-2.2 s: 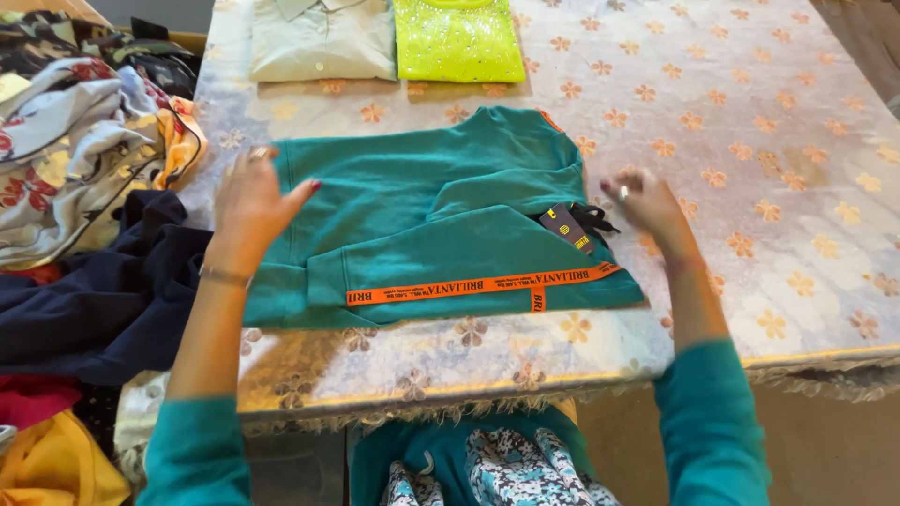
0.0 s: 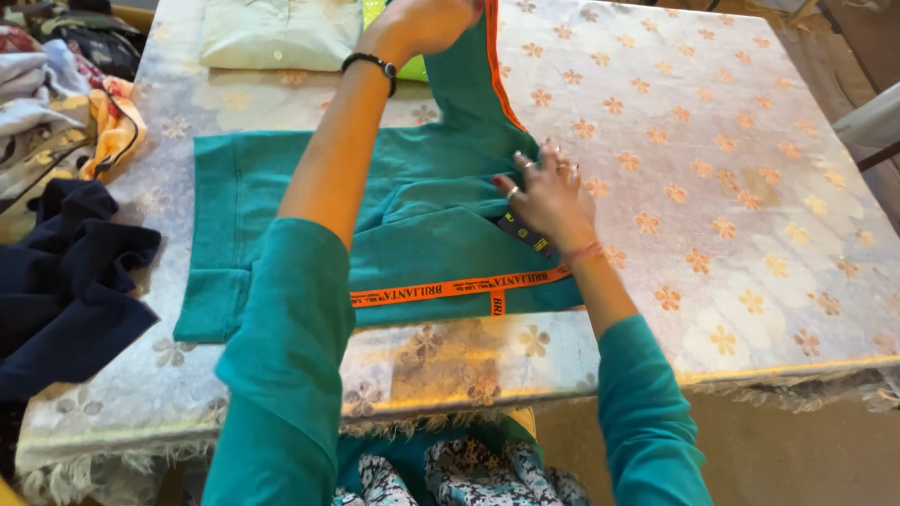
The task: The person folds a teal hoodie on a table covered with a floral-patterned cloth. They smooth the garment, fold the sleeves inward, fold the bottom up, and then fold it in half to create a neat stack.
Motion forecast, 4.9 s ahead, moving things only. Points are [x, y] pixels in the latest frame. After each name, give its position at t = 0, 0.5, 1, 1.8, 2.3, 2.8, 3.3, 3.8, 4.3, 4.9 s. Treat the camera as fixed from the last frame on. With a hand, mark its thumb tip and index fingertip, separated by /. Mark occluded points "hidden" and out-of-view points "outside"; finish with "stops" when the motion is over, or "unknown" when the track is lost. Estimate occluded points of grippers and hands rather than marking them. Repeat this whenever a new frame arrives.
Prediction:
right hand: [498, 186]/[519, 155] [508, 155]/[532, 132] [434, 91]/[450, 51] [739, 102]/[759, 89] [631, 375]/[619, 345] [538, 128]/[546, 151] [536, 160]/[549, 176] [548, 145]/[550, 153] [543, 141]/[545, 145] [548, 140]/[546, 118]

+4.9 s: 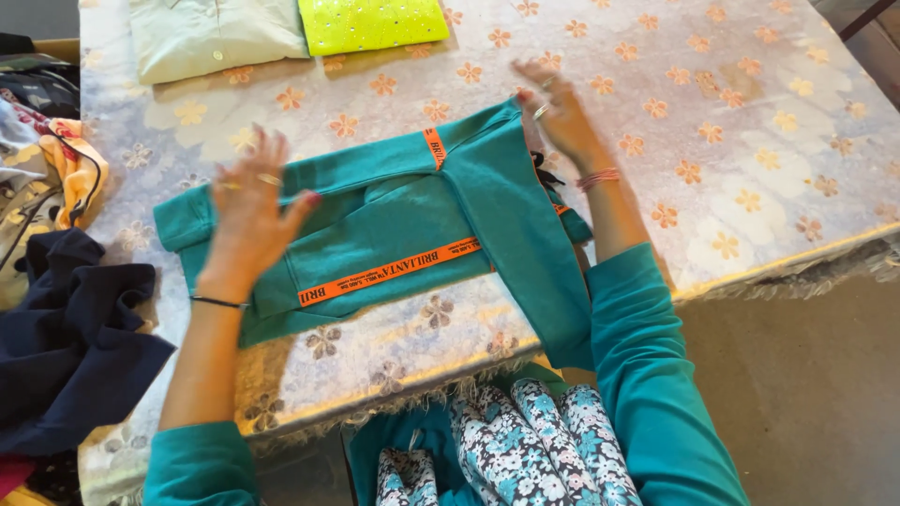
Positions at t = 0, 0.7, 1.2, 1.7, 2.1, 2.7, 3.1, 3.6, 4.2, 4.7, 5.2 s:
teal hoodie with orange stripes: [377, 229] [379, 227] [388, 222] [376, 219] [381, 214] [368, 219] [385, 218] [384, 219] [394, 215] [407, 214] [407, 208]
left hand: [308, 194]/[269, 133] [601, 256]/[585, 212] [552, 209]/[550, 197] [428, 227]/[428, 217] [417, 223]/[425, 208] [431, 213]/[430, 206] [478, 237]/[490, 206] [529, 281]/[525, 244] [572, 352]/[590, 326] [592, 348]/[627, 329] [605, 292]/[612, 275]
right hand: [519, 99]/[513, 75] [576, 72]/[539, 76] [552, 80]/[542, 76] [520, 87]/[499, 84] [460, 119]/[454, 73] [431, 168]/[425, 122] [498, 91]/[476, 92] [526, 90]/[540, 96] [525, 109]/[522, 80] [532, 116]/[528, 90] [536, 113]/[531, 88]

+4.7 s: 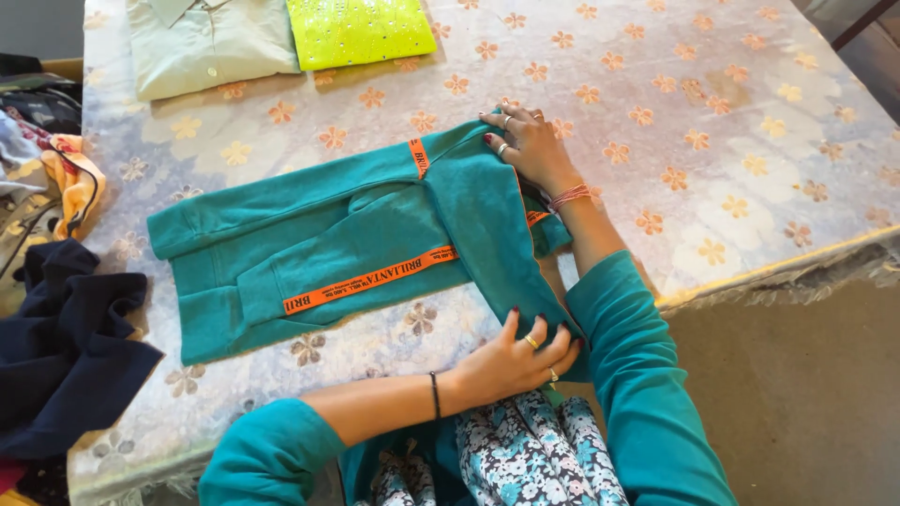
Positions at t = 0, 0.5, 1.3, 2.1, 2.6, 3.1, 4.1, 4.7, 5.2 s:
teal hoodie with orange stripes: [361, 239] [360, 233] [376, 231] stops
left hand: [542, 369]/[575, 350] [542, 315]/[546, 298] [275, 209]/[272, 201] [261, 201]/[257, 188] [257, 210]/[238, 189] [248, 212]/[230, 194] [387, 240]/[357, 180] stops
right hand: [487, 141]/[482, 117] [492, 138]/[487, 115] [504, 139]/[492, 131] [480, 159]/[483, 154] [490, 150]/[500, 158] [481, 153]/[502, 158] [460, 151]/[478, 99] [404, 207]/[404, 153] [437, 160]/[457, 112]

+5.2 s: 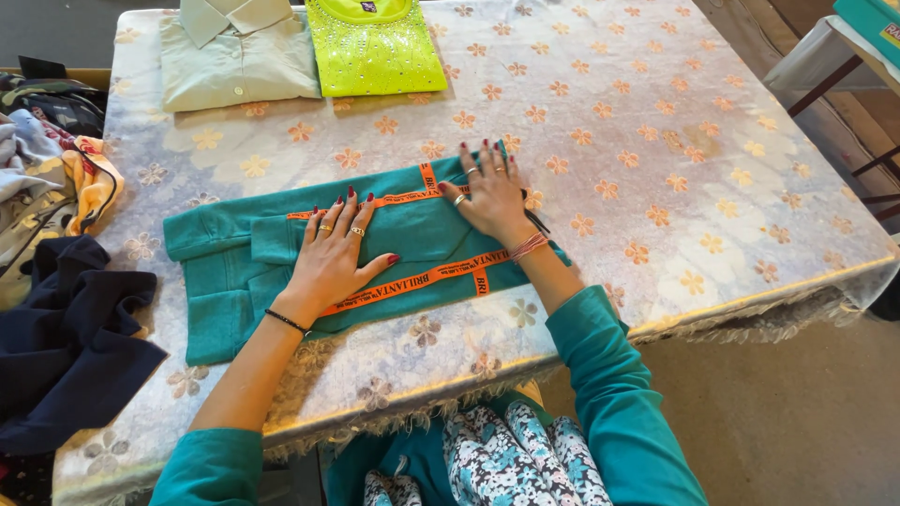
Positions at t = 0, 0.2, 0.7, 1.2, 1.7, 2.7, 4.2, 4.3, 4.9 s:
teal hoodie with orange stripes: [377, 250] [376, 247] [374, 248] [373, 248] [375, 247] [374, 249] [379, 215] stops
left hand: [392, 259]/[370, 199] [389, 252]/[361, 196] [316, 212]/[277, 181] [273, 206]/[227, 180] [225, 199]/[176, 185] [199, 210]/[185, 198] [216, 200]/[195, 227] [205, 191]/[192, 210] [173, 185]/[174, 190]
right hand: [441, 188]/[461, 145] [461, 177]/[486, 143] [461, 179]/[484, 145] [459, 180]/[482, 146] [463, 177]/[495, 142] [492, 148]/[508, 143] [508, 157]/[505, 162] stops

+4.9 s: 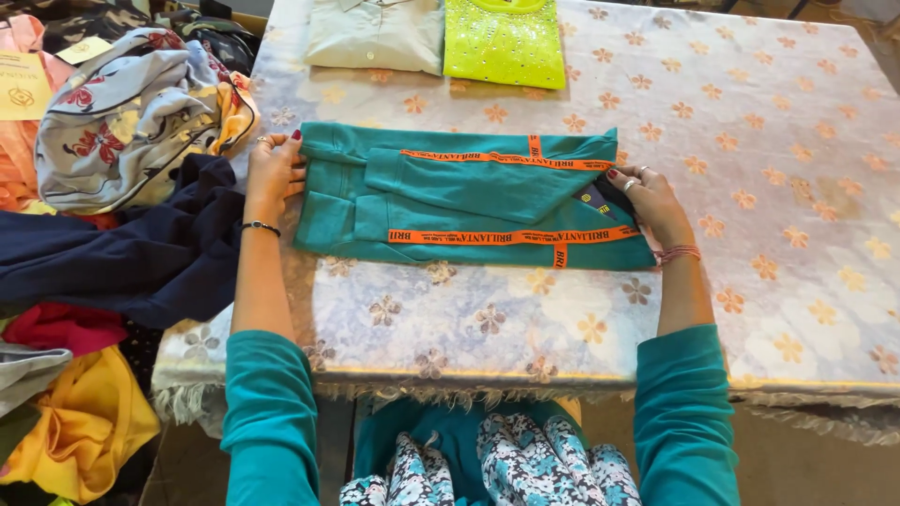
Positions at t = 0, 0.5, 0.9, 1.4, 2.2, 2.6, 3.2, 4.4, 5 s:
left hand: [297, 135]/[295, 140] [304, 137]/[303, 147] [306, 138]/[309, 146] [302, 109]/[302, 139] [309, 125]/[301, 138] [305, 123]/[300, 144] [306, 132]/[287, 131] [340, 132]/[316, 118] [313, 147]/[299, 180]
right hand: [612, 174]/[608, 175] [614, 171]/[622, 173] [622, 157]/[622, 159] [609, 143]/[613, 166] [613, 147]/[624, 155] [613, 145]/[618, 152] [617, 146]/[629, 146] [617, 140]/[628, 136] [714, 165]/[694, 168]

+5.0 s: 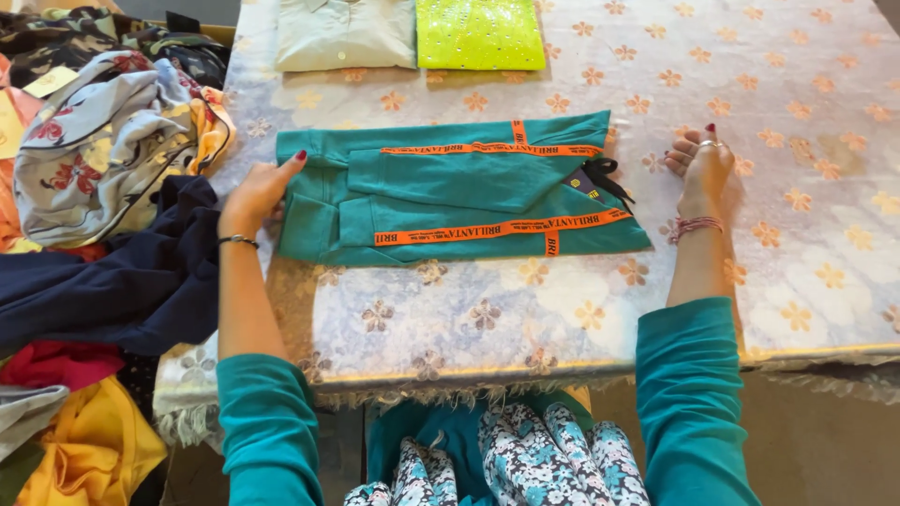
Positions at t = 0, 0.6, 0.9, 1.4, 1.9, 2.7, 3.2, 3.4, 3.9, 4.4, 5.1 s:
teal hoodie with orange stripes: [457, 191] [453, 192] [453, 191] [452, 192] [528, 192] [524, 181] [522, 178] [523, 180] [522, 176] [520, 179] [526, 171]
left hand: [299, 155]/[289, 189] [294, 156]/[289, 175] [314, 159]/[293, 183] [287, 140]/[277, 151] [507, 71]/[500, 66] [531, 177]/[515, 137] [575, 250]/[568, 178] [573, 249]/[567, 181] [481, 145]/[500, 137] [539, 183]/[542, 188] [590, 211]/[596, 173]
right hand: [709, 129]/[689, 134] [695, 128]/[683, 134] [689, 130]/[680, 135] [681, 131]/[675, 136] [648, 108]/[617, 119] [575, 139]/[575, 137] [577, 128]/[575, 127] [571, 133]/[572, 131] [602, 114]/[574, 131] [549, 129]/[555, 135] [578, 133]/[578, 125]

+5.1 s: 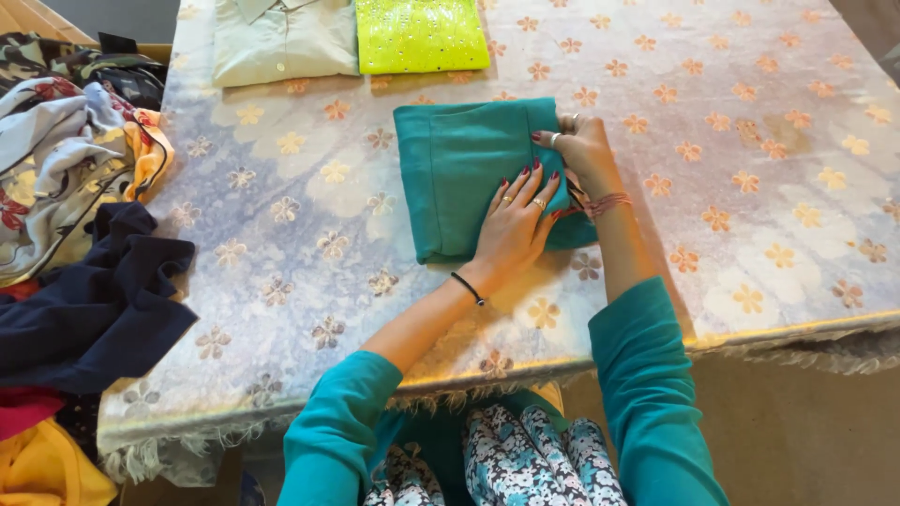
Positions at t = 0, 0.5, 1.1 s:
left hand: [553, 214]/[554, 175] [510, 185]/[490, 137] [474, 172]/[450, 129]
right hand: [536, 135]/[535, 128] [543, 129]/[577, 93] [471, 155]/[488, 119]

